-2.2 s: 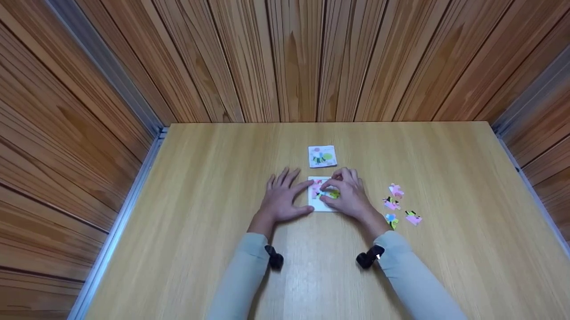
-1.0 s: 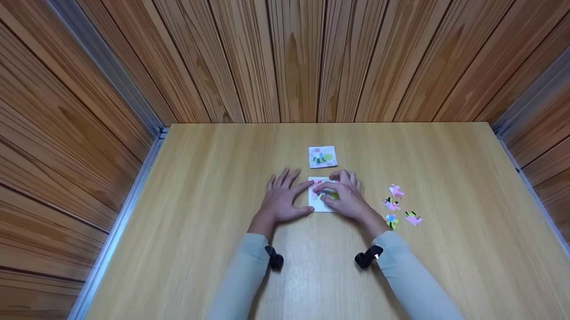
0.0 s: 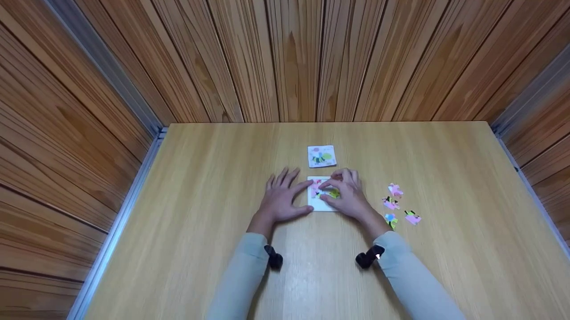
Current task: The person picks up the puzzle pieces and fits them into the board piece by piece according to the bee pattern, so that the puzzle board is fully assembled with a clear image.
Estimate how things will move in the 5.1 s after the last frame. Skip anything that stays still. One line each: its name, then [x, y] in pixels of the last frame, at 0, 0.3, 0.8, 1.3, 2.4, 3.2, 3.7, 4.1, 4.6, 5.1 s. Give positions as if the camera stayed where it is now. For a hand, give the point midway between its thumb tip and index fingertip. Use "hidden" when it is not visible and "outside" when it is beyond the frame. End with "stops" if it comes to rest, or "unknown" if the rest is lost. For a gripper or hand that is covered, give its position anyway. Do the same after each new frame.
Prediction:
right hand: [325, 194] [324, 193] [324, 194] [323, 192] [323, 192] [357, 194] [379, 200] [396, 197] [410, 201] [415, 217]

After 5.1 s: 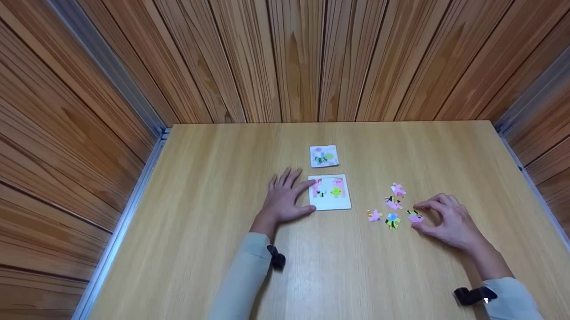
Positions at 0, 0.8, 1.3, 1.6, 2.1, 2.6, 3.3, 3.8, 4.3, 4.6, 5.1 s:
pink corner puzzle piece with yellow and black stripes: [416, 216] [415, 217] [406, 212] [393, 207] [370, 202] [349, 198] [328, 198] [321, 199] stops
right hand: [418, 216] [421, 221] [413, 217] [401, 212] [377, 206] [356, 201] [334, 201] [325, 202] stops

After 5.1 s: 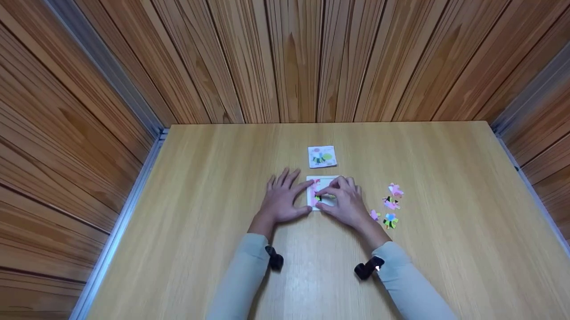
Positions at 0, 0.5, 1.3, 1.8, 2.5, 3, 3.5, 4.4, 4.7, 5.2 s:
right hand: [320, 201] [320, 200] [320, 200] [320, 200] [320, 200] [319, 199] [320, 200] [342, 197] [357, 192] [380, 187]

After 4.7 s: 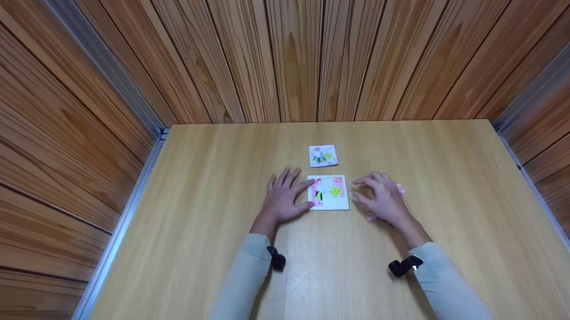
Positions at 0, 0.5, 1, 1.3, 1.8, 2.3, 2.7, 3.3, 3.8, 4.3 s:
pink puzzle piece with red and white patches: [401, 189] [401, 189] [401, 189] [401, 189] [397, 189] [394, 189] [391, 191] stops
right hand: [357, 191] [381, 186] [400, 187] [402, 190] [401, 191] [398, 189] [395, 191] [397, 195] stops

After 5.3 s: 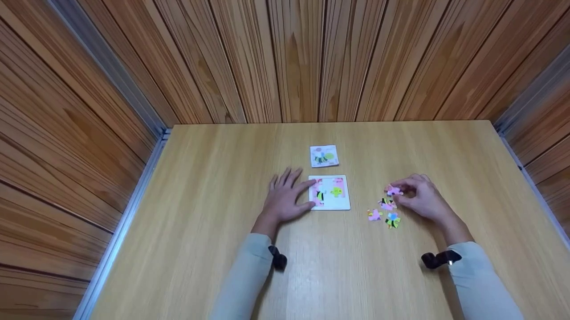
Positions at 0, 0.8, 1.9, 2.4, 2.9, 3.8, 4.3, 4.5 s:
pink puzzle piece with red and white patches: [394, 190] [381, 188] [350, 183] [340, 183] [331, 182] stops
right hand: [396, 193] [384, 189] [356, 185] [344, 184] [335, 183] stops

